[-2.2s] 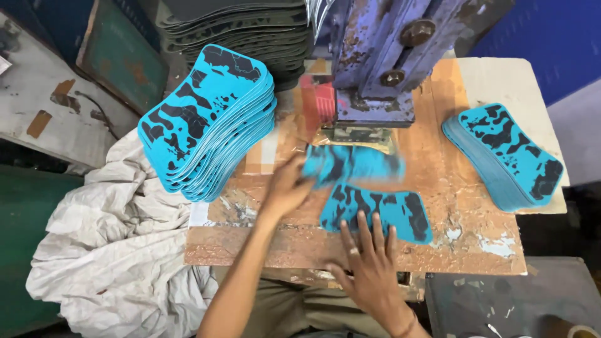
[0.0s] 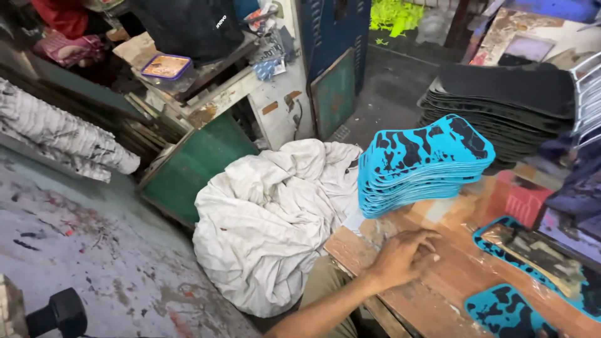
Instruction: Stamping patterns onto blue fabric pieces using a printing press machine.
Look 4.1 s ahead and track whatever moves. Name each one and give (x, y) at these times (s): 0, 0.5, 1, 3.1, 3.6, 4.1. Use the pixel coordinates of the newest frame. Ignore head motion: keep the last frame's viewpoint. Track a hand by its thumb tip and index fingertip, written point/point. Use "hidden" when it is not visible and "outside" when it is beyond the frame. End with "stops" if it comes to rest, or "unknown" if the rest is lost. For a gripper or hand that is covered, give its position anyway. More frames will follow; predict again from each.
blue fabric piece with black pattern: (535, 268) (535, 267) (440, 262) (431, 141) stops
blue fabric piece with black pattern: (509, 315) (509, 315) outside (531, 262) (531, 262) (538, 259)
left hand: (438, 262)/(439, 237) (494, 249)/(487, 228) (396, 267)/(411, 251) (429, 258)/(432, 244) (466, 244)/(457, 216) (500, 245)/(496, 238)

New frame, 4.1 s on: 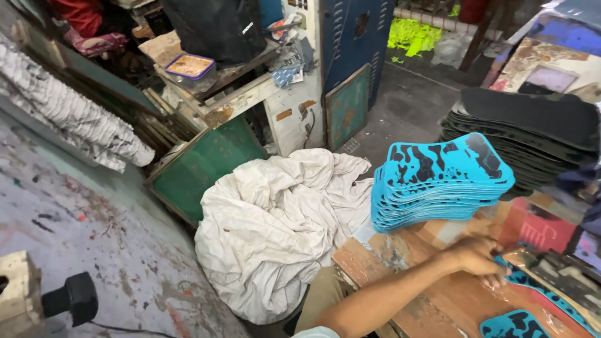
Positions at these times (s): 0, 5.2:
blue fabric piece with black pattern: (549, 291) (439, 166)
left hand: (510, 273)/(506, 266) (430, 180)/(412, 117)
right hand: (430, 337)/(455, 309) outside

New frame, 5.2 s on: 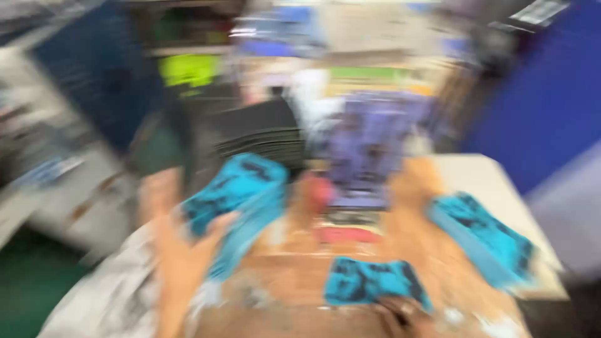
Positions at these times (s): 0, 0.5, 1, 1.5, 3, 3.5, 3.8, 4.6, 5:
blue fabric piece with black pattern: (374, 283) (374, 283) (374, 283) (374, 283) (386, 284) (369, 239) (368, 232) (364, 225) (362, 225)
left hand: (231, 217)/(172, 178) (222, 247)/(209, 226) (278, 288)/(268, 271) (276, 286)/(266, 273) (282, 282)/(279, 270) (286, 278)/(281, 265) (287, 279)/(282, 265) (286, 279)/(282, 266) (314, 244)/(321, 226)
right hand: (383, 312)/(386, 303) (390, 309)/(394, 300) (402, 310)/(394, 301) (389, 311)/(389, 301) (384, 313)/(388, 306) (335, 281)/(345, 241) (323, 269)/(333, 232) (333, 264)/(336, 233) (331, 254)/(338, 233)

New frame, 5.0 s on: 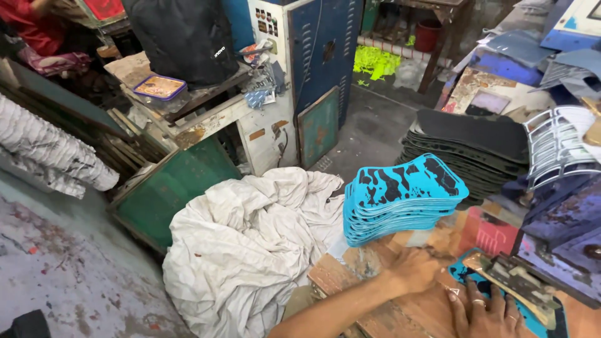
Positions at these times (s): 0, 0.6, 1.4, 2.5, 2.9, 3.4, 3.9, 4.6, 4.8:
left hand: (439, 272)/(456, 261) (438, 278)/(458, 264) (417, 302)/(422, 288) (397, 298)/(402, 285) (374, 293)/(376, 280) (334, 277)/(333, 272) (325, 285)/(320, 278) (370, 306)/(371, 292) (391, 304)/(386, 295)
right hand: (452, 293)/(473, 280) (455, 299)/(475, 283) (455, 300)/(455, 290) (439, 303)/(445, 312) (418, 309)/(426, 316) (409, 318)/(416, 315) (401, 324)/(403, 320) (403, 307)/(411, 310) (406, 302)/(418, 305)

